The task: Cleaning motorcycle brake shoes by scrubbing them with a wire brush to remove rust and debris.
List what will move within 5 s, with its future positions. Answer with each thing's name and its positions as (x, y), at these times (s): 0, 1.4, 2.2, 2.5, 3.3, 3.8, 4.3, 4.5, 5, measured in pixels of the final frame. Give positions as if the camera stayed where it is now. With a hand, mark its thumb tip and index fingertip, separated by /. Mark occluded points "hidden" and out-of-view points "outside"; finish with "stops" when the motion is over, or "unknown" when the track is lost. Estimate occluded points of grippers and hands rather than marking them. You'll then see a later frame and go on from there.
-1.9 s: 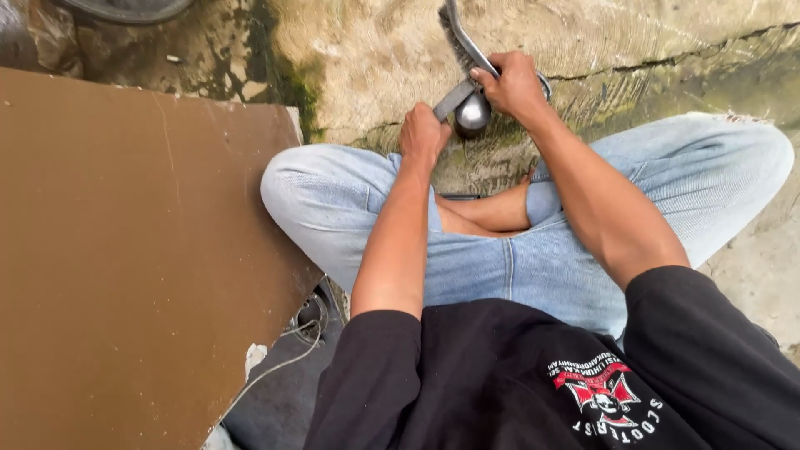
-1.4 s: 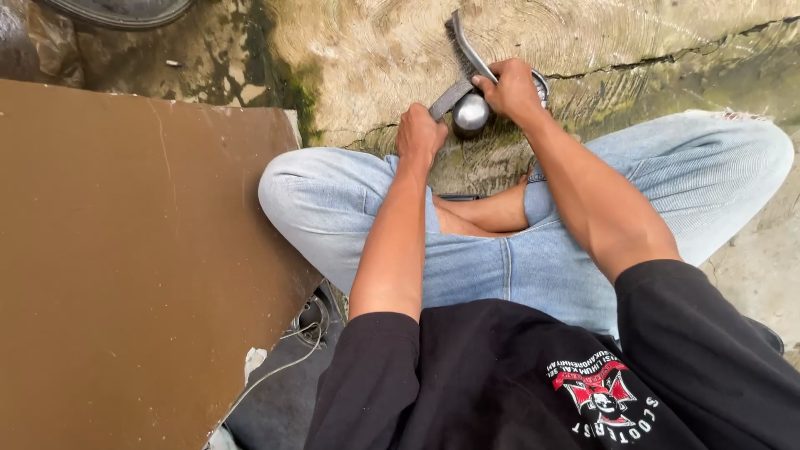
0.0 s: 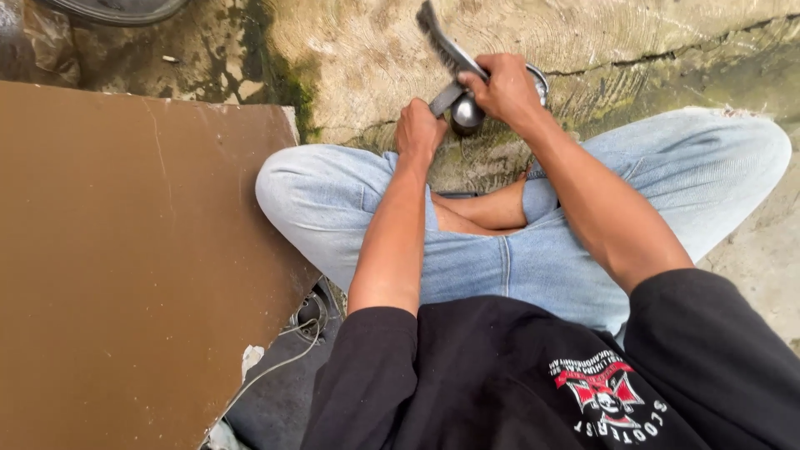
wire brush: (460, 56) (474, 46) (476, 45) (470, 48) (476, 54) (474, 51) stops
right hand: (464, 78)/(467, 80) (479, 68)/(480, 62) (475, 66)/(479, 64) (474, 70)/(476, 68) (484, 82)/(488, 75) (479, 74)/(485, 71) stops

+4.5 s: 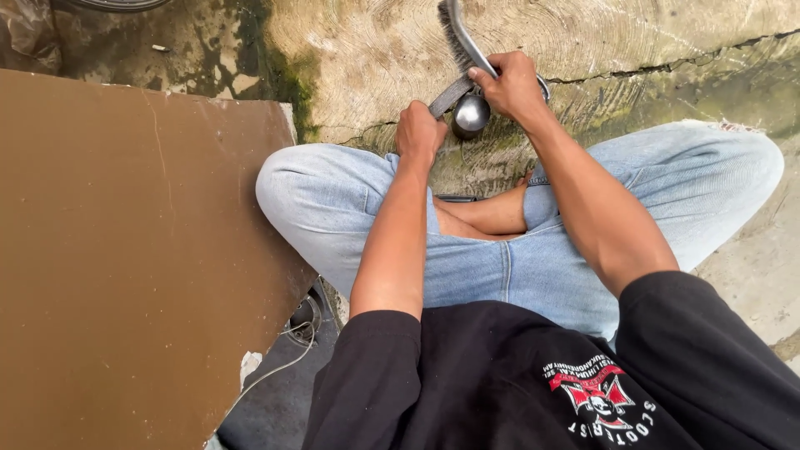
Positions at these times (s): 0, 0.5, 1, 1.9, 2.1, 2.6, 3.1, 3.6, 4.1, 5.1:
right hand: (475, 74)/(475, 70) (476, 79)/(479, 72) (474, 76)/(476, 76) (476, 72)/(477, 67) (475, 74)/(476, 71) (478, 79)/(482, 76) (472, 69)/(475, 62) (481, 82)/(486, 82) (474, 69)/(477, 65) (465, 80)/(471, 89)

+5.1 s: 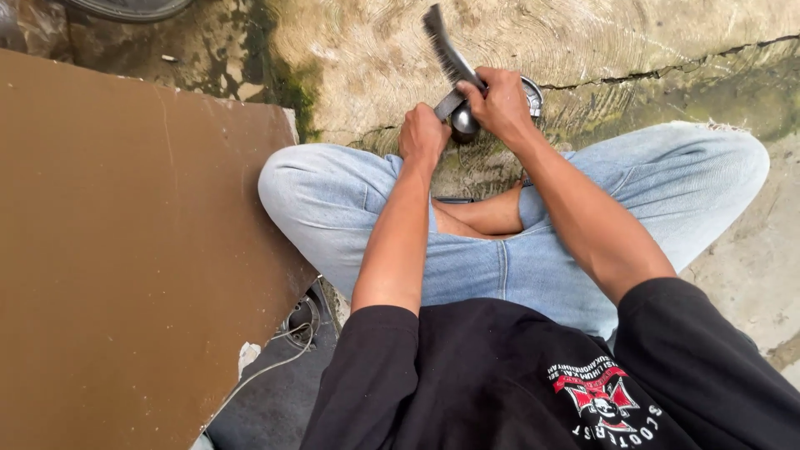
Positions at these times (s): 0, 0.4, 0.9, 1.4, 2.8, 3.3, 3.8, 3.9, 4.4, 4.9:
left hand: (441, 132)/(438, 129) (444, 130)/(438, 123) (446, 130)/(443, 125) (444, 125)/(444, 123) (453, 114)/(450, 116) stops

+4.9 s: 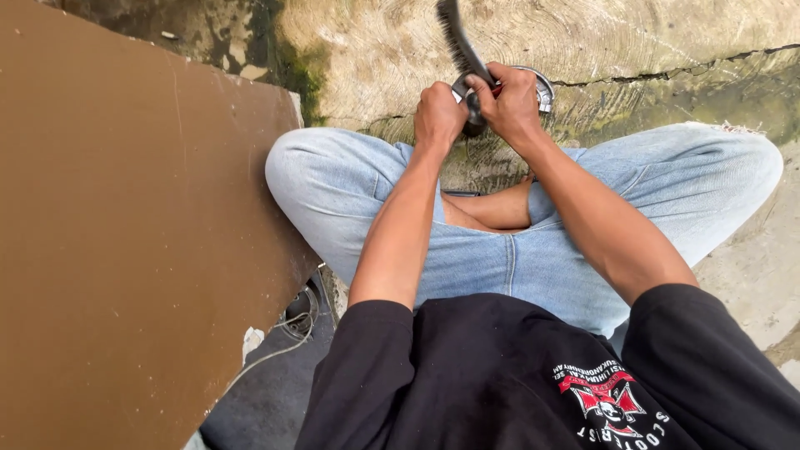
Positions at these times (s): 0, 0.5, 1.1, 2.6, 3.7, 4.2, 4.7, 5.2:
wire brush: (468, 53) (485, 47) (515, 26) (524, 24) (503, 30) (511, 29) (470, 53) (468, 53)
curved metal brake shoe: (459, 89) (464, 86) (460, 37) (423, 49) (427, 65) (440, 66) (432, 87) (440, 87)
left hand: (460, 107)/(455, 109) (465, 107)/(453, 114) (487, 97)/(470, 56) (427, 69)/(395, 12) (426, 78)/(399, 30) (443, 77)/(439, 50) (435, 111)/(425, 111) (441, 110)/(435, 108)
right hand: (470, 79)/(472, 84) (486, 72)/(489, 79) (473, 67)/(493, 36) (521, 55)/(519, 56) (512, 58)/(510, 26) (522, 51)/(514, 33) (489, 74)/(484, 63) (483, 77)/(479, 49)

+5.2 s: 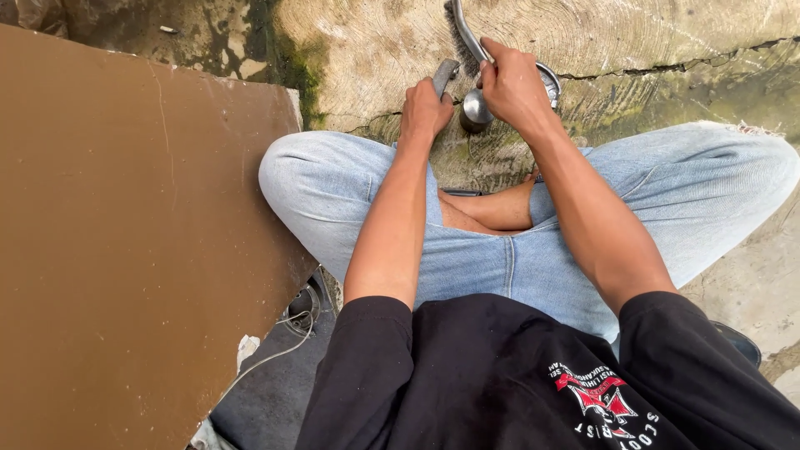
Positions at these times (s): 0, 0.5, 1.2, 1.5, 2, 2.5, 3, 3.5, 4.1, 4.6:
wire brush: (472, 41) (479, 41) (455, 44) (460, 38) (471, 26) (477, 18) (490, 3) (493, 4) (483, 11) (485, 4)
curved metal brake shoe: (444, 75) (439, 82) (432, 46) (427, 28) (444, 34) (458, 43) (466, 52) (465, 57) (461, 49) (463, 51)
left hand: (445, 100)/(438, 97) (425, 66)/(451, 84) (420, 34)/(436, 44) (413, 22)/(420, 14) (434, 33)/(454, 51) (446, 41)/(460, 62) (456, 47)/(467, 73) (454, 49)/(466, 79) (450, 39)/(461, 71) (452, 40)/(463, 69)
right hand: (488, 67)/(484, 37) (496, 65)/(492, 38) (473, 75)/(470, 37) (485, 71)/(478, 34) (489, 57)/(484, 26) (495, 51)/(489, 16) (500, 37)/outside (499, 34)/outside (497, 55)/(497, 19) (496, 51)/(497, 15)

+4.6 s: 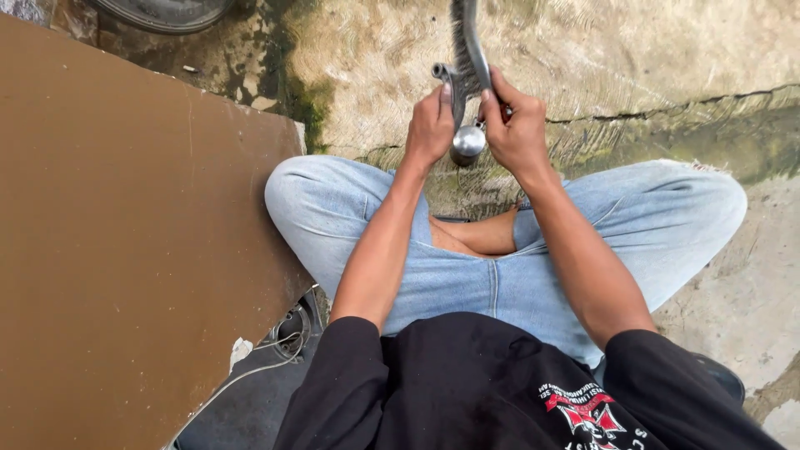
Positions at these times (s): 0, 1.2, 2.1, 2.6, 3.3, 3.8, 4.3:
wire brush: (475, 59) (454, 59) (491, 53) (536, 46) (532, 61) (506, 105) (501, 108)
curved metal brake shoe: (456, 98) (452, 107) (482, 113) (496, 115) (487, 123) (477, 130) (472, 132)
left hand: (447, 89)/(456, 113) (444, 93)/(458, 121) (476, 106)/(486, 111) (487, 101)/(499, 130) (485, 92)/(495, 119) (472, 106)/(482, 133) (465, 103)/(477, 135)
right hand: (486, 96)/(485, 68) (473, 95)/(466, 64) (502, 94)/(505, 65) (537, 72)/(544, 37) (547, 91)/(541, 62) (523, 127)/(508, 104) (516, 127)/(499, 106)

